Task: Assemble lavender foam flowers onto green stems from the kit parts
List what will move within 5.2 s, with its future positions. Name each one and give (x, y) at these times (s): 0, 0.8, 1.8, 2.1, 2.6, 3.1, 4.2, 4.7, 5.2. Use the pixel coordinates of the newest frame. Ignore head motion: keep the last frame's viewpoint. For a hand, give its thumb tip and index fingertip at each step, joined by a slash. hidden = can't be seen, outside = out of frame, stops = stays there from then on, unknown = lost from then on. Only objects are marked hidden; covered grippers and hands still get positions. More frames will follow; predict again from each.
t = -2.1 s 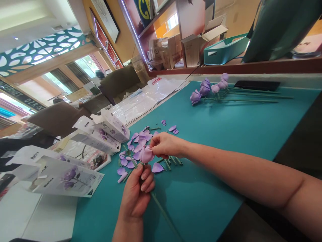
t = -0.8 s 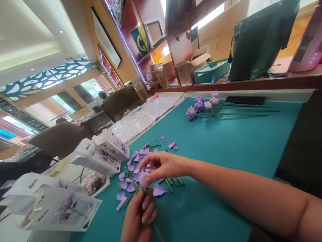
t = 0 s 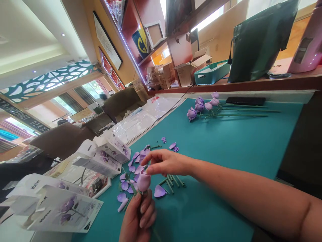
lavender rose on green stem: (143, 195) (99, 214) (108, 206) (109, 201) (118, 205) (126, 198) (132, 197) (134, 195) (135, 195)
green leaf sprig: hidden hidden hidden hidden hidden (149, 180) (138, 191) (139, 190) (140, 189)
left hand: (142, 192)/(146, 200) (119, 203)/(113, 205) (120, 202)/(116, 190) (118, 194)/(116, 186) (116, 199)/(126, 188) (127, 197)/(133, 187) (135, 195)/(143, 198) (139, 195)/(145, 203) (138, 194)/(146, 203)
right hand: (144, 174)/(142, 168) (150, 157)/(152, 161) (158, 151)/(159, 154) (166, 152)/(164, 154) (161, 158)/(161, 159) (145, 187)/(144, 184) (141, 191)/(143, 192) (142, 187)/(146, 191) (142, 185)/(147, 192)

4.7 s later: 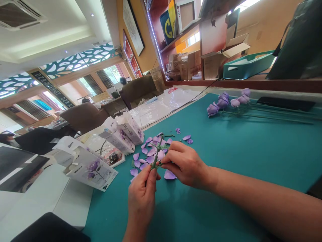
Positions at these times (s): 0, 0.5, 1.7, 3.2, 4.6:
lavender rose on green stem: (153, 168) (154, 168) (137, 168) (148, 166) (144, 170)
left hand: (157, 169)/(161, 178) (157, 168)/(162, 178) (140, 169)/(138, 161) (151, 167)/(149, 158) (148, 170)/(148, 158)
right hand: (162, 162)/(164, 167) (163, 161)/(165, 168) (165, 147)/(166, 143) (160, 164)/(154, 166) (158, 166)/(159, 166)

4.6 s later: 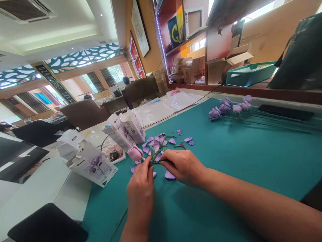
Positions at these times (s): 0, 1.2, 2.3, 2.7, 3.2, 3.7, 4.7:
lavender rose on green stem: (147, 167) (150, 166) (149, 164) (145, 163) (149, 163) (141, 165) (139, 174)
left hand: (151, 167)/(152, 156) (154, 168)/(154, 157) (153, 165)/(152, 156) (147, 163)/(146, 161) (153, 164)/(152, 168) (141, 162)/(141, 156) (126, 164)/(130, 163)
right hand: (162, 163)/(162, 163) (162, 159)/(165, 161) (159, 162)/(158, 161) (165, 152)/(158, 145) (164, 153)/(161, 155) (154, 183)/(157, 183) (157, 201)/(158, 209)

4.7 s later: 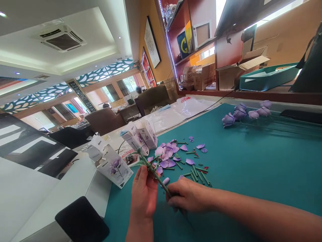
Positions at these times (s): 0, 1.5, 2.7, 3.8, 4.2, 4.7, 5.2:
lavender rose on green stem: (156, 175) (134, 209) (128, 231) stops
black smartphone: (82, 220) (82, 220) (82, 233) (80, 234) (81, 238) (80, 236) (83, 232)
left hand: (146, 165)/(148, 165) (134, 214)/(136, 216) (101, 208)/(53, 221) (86, 224)/(69, 226) (91, 236)/(85, 226) (70, 235)/(81, 229) (72, 231)/(78, 223)
right hand: (172, 203)/(174, 210) (177, 175)/(177, 179) (177, 178)/(177, 181) (176, 179)/(176, 182) (177, 180)/(176, 183) stops

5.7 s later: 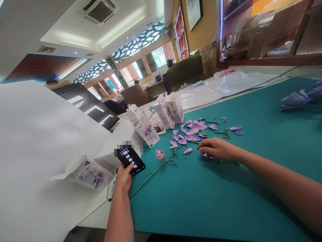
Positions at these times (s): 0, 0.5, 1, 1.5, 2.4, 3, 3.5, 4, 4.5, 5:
left hand: (128, 159)/(130, 157) (133, 161)/(131, 158) (121, 158)/(128, 156) (132, 162)/(131, 159) (130, 161)/(129, 159) (123, 160)/(126, 158) (124, 155)/(124, 153) (125, 154)/(124, 153) (129, 159)/(128, 157) (128, 159)/(127, 158)

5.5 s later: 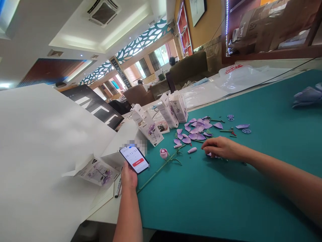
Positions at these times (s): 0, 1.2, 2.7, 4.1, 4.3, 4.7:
right hand: (203, 150)/(203, 153) (204, 149)/(203, 152) (209, 131)/(209, 135) (244, 119)/(242, 120) (242, 123)/(240, 123) (235, 127)/(232, 127)

